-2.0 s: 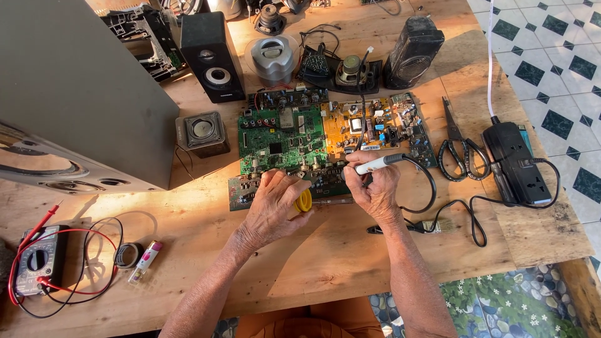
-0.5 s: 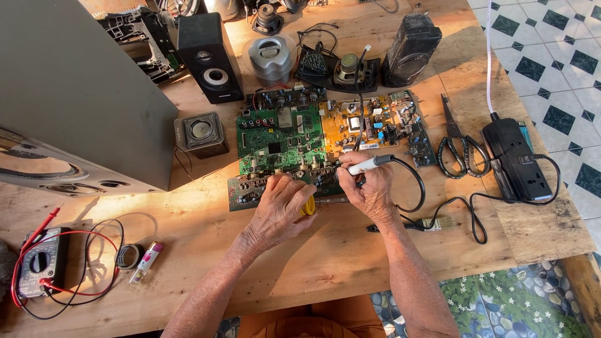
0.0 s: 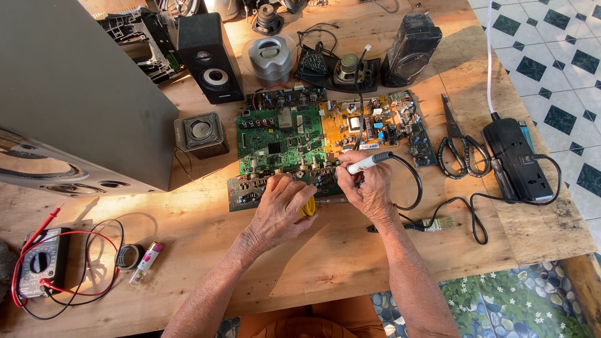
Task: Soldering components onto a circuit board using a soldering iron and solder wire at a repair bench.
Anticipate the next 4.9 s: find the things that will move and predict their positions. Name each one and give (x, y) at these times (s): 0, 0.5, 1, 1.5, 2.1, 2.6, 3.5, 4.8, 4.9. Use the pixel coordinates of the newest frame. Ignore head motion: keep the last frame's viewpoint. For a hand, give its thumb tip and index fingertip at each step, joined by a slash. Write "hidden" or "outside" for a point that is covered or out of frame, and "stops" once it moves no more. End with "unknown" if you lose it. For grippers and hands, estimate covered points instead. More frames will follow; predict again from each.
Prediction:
left hand: (315, 212)/(317, 188) (311, 215)/(316, 189) stops

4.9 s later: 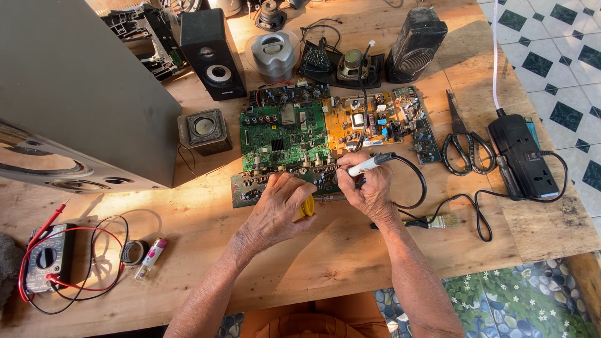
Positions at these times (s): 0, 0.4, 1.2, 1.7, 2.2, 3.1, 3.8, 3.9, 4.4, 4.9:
white-handled soldering iron: (363, 166) (361, 167) (363, 166) (361, 166) (362, 166) (362, 166) (367, 165) (372, 163) (406, 149) (375, 122)
yellow solder wire spool: (307, 207) (308, 207) (305, 205) (307, 206) (307, 205) (307, 206) (308, 206) (305, 205) (279, 181) (287, 149)
left hand: (311, 214)/(316, 189) (311, 214)/(316, 189) (310, 214)/(314, 188) (310, 215)/(315, 188) (310, 214)/(315, 189) (310, 215)/(315, 188) (312, 215)/(317, 190) (311, 213)/(313, 188) (292, 191)/(282, 166) (302, 161)/(290, 135)
right hand: (338, 164)/(339, 160) (337, 165)/(338, 161) (338, 164)/(338, 162) (337, 163)/(337, 161) (338, 164)/(337, 161) (336, 164)/(337, 161) (341, 164)/(341, 161) (343, 163)/(343, 160) (383, 137)/(383, 145) (350, 123)/(355, 113)

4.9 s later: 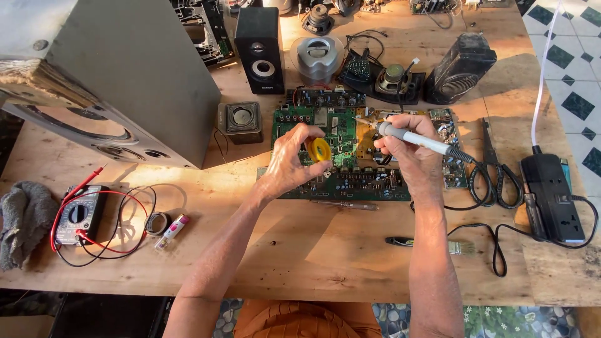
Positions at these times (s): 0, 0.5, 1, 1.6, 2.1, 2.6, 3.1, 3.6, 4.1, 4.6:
white-handled soldering iron: (411, 137) (402, 154) (379, 170) (357, 182) (353, 184) (356, 184) (356, 175) (368, 170) (355, 178) (356, 164)
yellow solder wire spool: (318, 149) (325, 146) (312, 142) (317, 171) (317, 174) (319, 180) (282, 171) (257, 184) (256, 191) (260, 167)
left hand: (331, 163)/(324, 136) (336, 157)/(325, 130) (305, 141)/(306, 132) (313, 168)/(318, 157) (313, 174)/(317, 163) (314, 180)/(319, 167) (285, 175)/(277, 154) (267, 192)/(246, 170) (270, 197)/(248, 181) (272, 177)/(254, 156)
right hand: (386, 135)/(392, 126) (376, 143)/(388, 139) (358, 153)/(364, 156) (332, 171)/(332, 162) (329, 172)/(329, 168) (331, 169)/(331, 170) (329, 171)/(335, 154) (344, 162)/(339, 159) (331, 174)/(334, 166) (328, 160)/(336, 150)

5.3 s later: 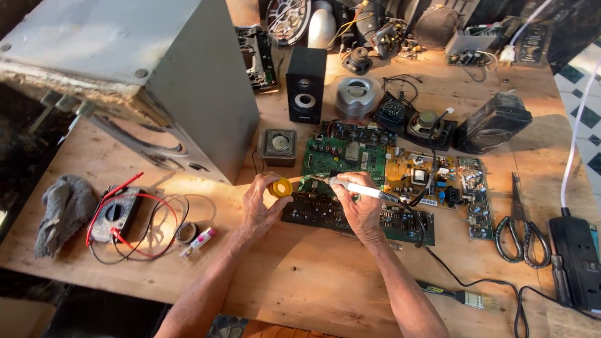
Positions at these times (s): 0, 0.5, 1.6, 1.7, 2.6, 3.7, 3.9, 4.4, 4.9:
white-handled soldering iron: (362, 190) (357, 187) (337, 193) (338, 192) (332, 205) (368, 186) (365, 186) (365, 184) (373, 182)
yellow solder wire spool: (281, 188) (277, 189) (274, 196) stops
left hand: (293, 197)/(279, 178) (289, 197)/(276, 180) (284, 206)/(276, 186) (283, 206)/(275, 186) (280, 206)/(272, 187) (281, 202)/(269, 188) stops
right hand: (334, 182)/(339, 177) (329, 181)/(334, 176) (314, 188)/(317, 184) (314, 188)/(317, 184) (306, 196)/(313, 195) (347, 173)/(340, 179) (346, 170)/(339, 176) (340, 175)/(340, 175) (345, 172)/(345, 174)

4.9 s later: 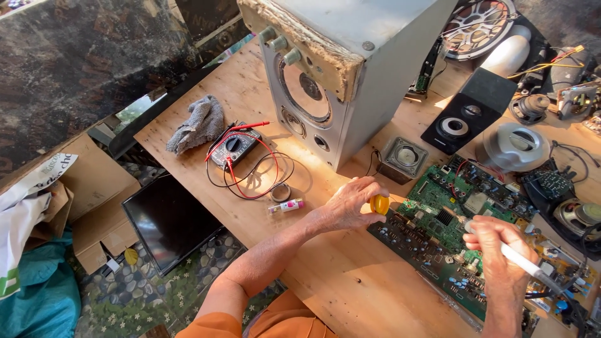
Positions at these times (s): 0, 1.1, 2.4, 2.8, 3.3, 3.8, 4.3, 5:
white-handled soldering iron: (507, 252) (514, 231) (485, 230) (494, 232) (476, 250) (463, 252) (480, 267) (489, 272)
yellow solder wire spool: (378, 204) (405, 196) (406, 200) (408, 202) (423, 204) (449, 217) (465, 231) (472, 238)
left hand: (386, 217)/(385, 199) (414, 210)/(409, 190) (413, 209)/(412, 195) (416, 214)/(414, 196) (435, 223)/(429, 195) (462, 235)/(452, 197) (475, 253)/(466, 215) (478, 263)/(477, 226)
right hand: (477, 223)/(472, 224) (479, 220)/(491, 211) (460, 220)/(464, 214) (465, 220)/(473, 214) (454, 221)/(458, 207) (448, 215)/(455, 209) (459, 230)/(473, 220) (464, 234)/(482, 228)

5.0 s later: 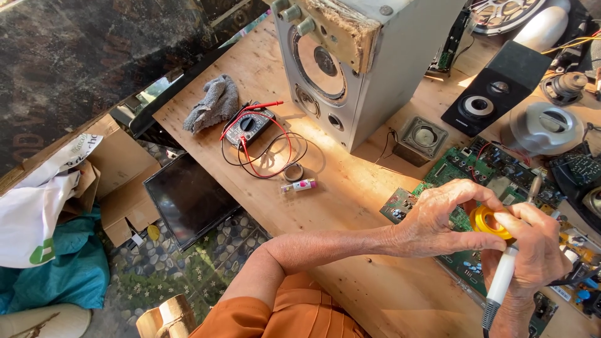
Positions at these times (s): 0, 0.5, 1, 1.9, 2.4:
white-handled soldering iron: (508, 258) (504, 258) (503, 257) (487, 238) (490, 250)
yellow solder wire spool: (491, 223) (486, 224) (486, 221) (476, 206) (475, 211)
left hand: (496, 248)/(498, 210) (488, 251)/(490, 212) (489, 244)/(491, 208) (475, 225)/(475, 191) (475, 230)/(474, 196)
right hand: (484, 218)/(503, 213) (476, 222)/(497, 214) (476, 214)/(496, 212) (477, 200)/(484, 197) (470, 206)/(482, 202)

